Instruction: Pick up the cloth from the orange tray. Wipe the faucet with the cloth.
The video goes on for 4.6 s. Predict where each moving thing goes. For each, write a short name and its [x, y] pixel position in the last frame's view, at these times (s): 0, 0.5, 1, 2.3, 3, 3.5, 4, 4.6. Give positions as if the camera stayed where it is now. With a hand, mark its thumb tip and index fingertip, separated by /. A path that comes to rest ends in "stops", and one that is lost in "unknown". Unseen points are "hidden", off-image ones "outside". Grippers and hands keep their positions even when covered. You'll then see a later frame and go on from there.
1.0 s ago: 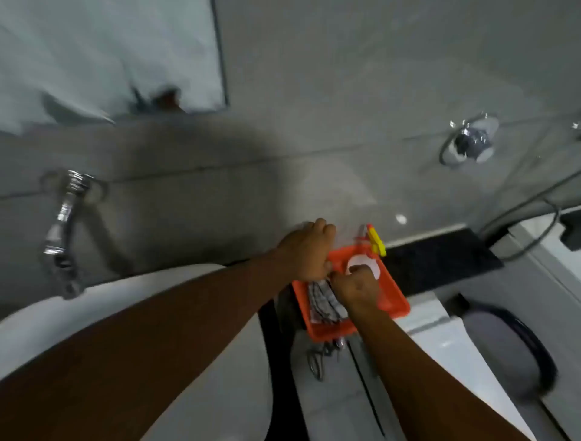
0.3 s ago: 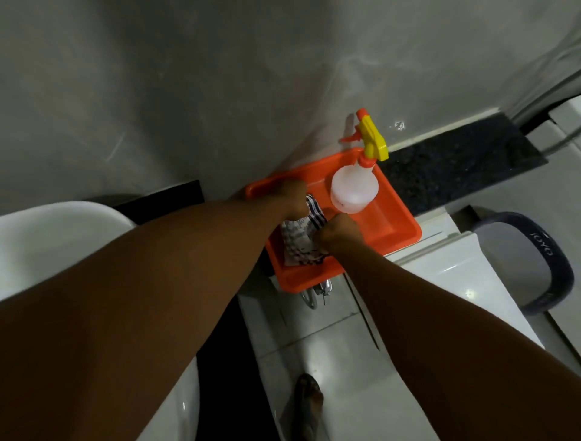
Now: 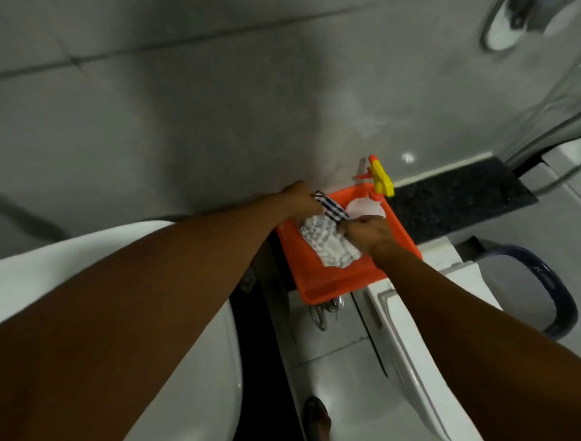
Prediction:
black-and-white checked cloth: [329, 235] [74, 139] outside outside outside outside outside outside
left hand: [322, 212]/[313, 206] [31, 106]/[7, 131] outside outside outside outside outside outside
right hand: [336, 224]/[343, 231] [115, 118]/[128, 125] outside [16, 80]/outside [6, 83]/outside [16, 87]/outside [15, 88]/outside outside

